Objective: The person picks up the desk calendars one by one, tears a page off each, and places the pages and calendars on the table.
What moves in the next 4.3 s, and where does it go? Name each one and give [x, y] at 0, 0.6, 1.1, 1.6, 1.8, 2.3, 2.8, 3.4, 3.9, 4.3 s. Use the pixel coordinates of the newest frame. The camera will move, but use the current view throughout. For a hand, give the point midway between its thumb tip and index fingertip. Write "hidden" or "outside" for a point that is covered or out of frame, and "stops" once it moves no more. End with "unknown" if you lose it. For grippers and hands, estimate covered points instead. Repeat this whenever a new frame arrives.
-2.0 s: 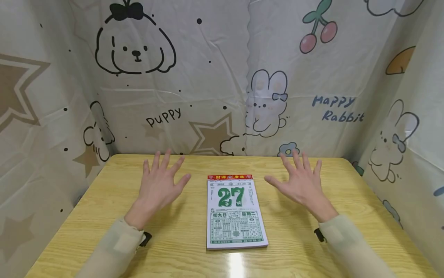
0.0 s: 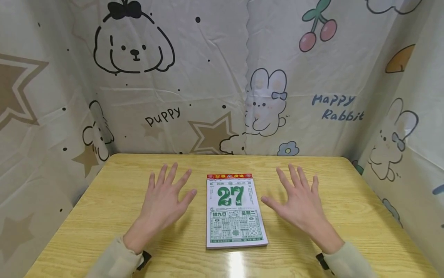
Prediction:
white calendar page with green 27: [234, 211] [234, 211] [234, 211] [234, 211] [234, 211] [234, 211] [233, 211] [234, 209] [234, 203] [235, 201]
left hand: [194, 179] [197, 187] [201, 193] [203, 196] [203, 198] [205, 202] [206, 203] [207, 204] [208, 204] [211, 206]
right hand: [269, 181] [264, 191] [254, 201] [241, 212] [238, 216] [237, 223] [236, 226] [237, 225] [243, 213] [244, 211]

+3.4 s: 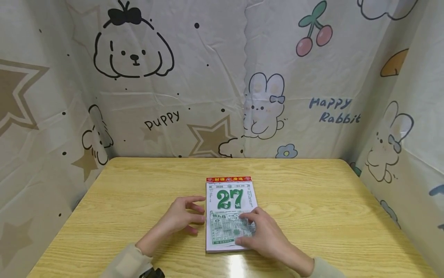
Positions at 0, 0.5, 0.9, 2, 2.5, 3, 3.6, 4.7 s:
white calendar page with green 27: [233, 212] [234, 205] [234, 203] [239, 201] [245, 198] [246, 198] stops
right hand: [236, 228] [242, 215] [243, 214] [246, 206] [253, 200] [256, 196] [257, 198] [261, 202]

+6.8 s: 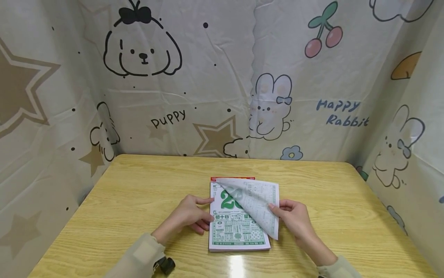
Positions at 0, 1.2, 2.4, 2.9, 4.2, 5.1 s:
white calendar page with green 27: [257, 201] [261, 199] [265, 196] stops
right hand: [269, 204] [275, 202] [279, 202] [280, 201] [282, 200] [283, 199]

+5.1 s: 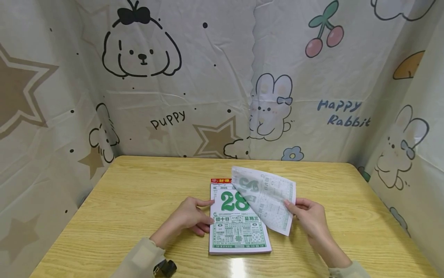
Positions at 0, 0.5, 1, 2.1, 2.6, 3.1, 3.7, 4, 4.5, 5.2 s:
white calendar page with green 27: [268, 196] [272, 195] [272, 194] [276, 193] [277, 193] [278, 193] [278, 192] [280, 191] [283, 191] [286, 189]
right hand: [284, 200] [288, 200] [289, 199] [294, 200] [295, 200] [297, 199] [298, 198] [300, 198] [304, 198] [306, 197]

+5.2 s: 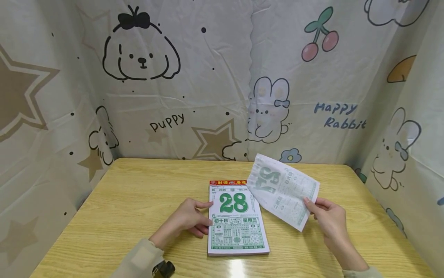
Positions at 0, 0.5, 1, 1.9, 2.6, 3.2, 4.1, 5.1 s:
white calendar page with green 27: [284, 191] [288, 190] [291, 189] [295, 187] [305, 186] [315, 182] [288, 205] [292, 217]
right hand: [304, 198] [307, 199] [311, 199] [315, 196] [322, 194] [331, 191] [304, 230] [295, 208]

